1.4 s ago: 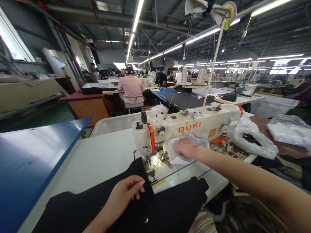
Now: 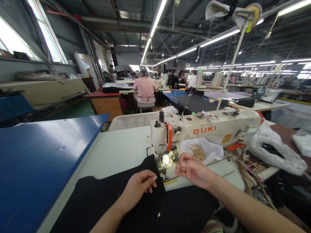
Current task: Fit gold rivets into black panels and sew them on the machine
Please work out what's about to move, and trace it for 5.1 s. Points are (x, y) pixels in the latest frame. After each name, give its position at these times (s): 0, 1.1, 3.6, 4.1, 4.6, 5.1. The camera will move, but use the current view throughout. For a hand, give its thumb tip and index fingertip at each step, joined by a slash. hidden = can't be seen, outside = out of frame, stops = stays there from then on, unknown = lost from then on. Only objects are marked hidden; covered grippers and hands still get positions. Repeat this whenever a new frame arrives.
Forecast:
gold metal ring fitting: (181, 162) (156, 172) (149, 177) hidden hidden hidden
left hand: (157, 177)/(157, 182) (153, 173)/(153, 175) unknown
right hand: (180, 165)/(182, 162) (156, 171)/(159, 172) (153, 177)/(154, 178) unknown

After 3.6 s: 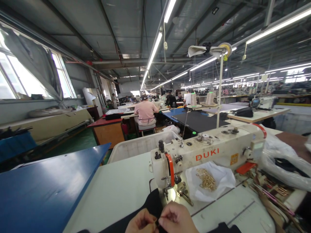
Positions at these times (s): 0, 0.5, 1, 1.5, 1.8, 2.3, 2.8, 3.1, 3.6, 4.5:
black fabric panel: (143, 217) (143, 217) (143, 217) (143, 217) (143, 217) (143, 217) outside outside outside outside
short black strap loop: (157, 223) (158, 220) (159, 216) (161, 218) (163, 219) (164, 220) (164, 221) (165, 216) (165, 215) hidden
gold metal ring fitting: (155, 221) hidden hidden hidden (161, 220) (162, 220) (160, 221) (162, 215) (161, 216) hidden

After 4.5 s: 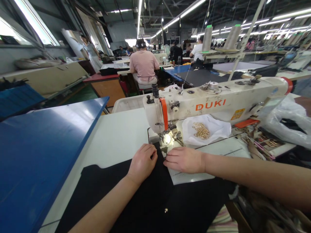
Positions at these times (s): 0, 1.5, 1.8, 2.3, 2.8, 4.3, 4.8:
black fabric panel: (119, 196) (121, 199) (120, 200) (121, 199) (121, 198) (126, 181) (128, 170)
left hand: (156, 151)/(158, 154) (158, 154)/(161, 157) (157, 157)/(158, 160) (159, 157)/(161, 158) (159, 155)/(162, 157) (162, 148)/(165, 146) (161, 143)/(164, 142)
right hand: (168, 164)/(164, 164) (163, 177)/(159, 171) (163, 177)/(159, 171) (163, 177)/(159, 170) (163, 177)/(159, 169) (164, 155)/(162, 150) (164, 150)/(163, 146)

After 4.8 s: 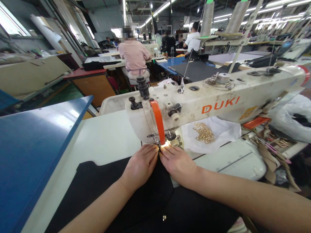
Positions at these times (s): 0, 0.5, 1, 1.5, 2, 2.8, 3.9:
black fabric panel: (116, 196) (116, 195) (114, 202) (116, 197) (116, 190) (117, 193) outside
left hand: (158, 154)/(162, 151) (158, 154)/(162, 151) (158, 155)/(162, 150) (158, 156)/(161, 149) (158, 155)/(159, 148) (158, 154)/(160, 148) outside
right hand: (162, 161)/(160, 156) (162, 160)/(160, 156) (165, 167)/(160, 160) (164, 170)/(159, 163) (163, 168)/(159, 162) (163, 168)/(159, 162) (171, 197)/(155, 195)

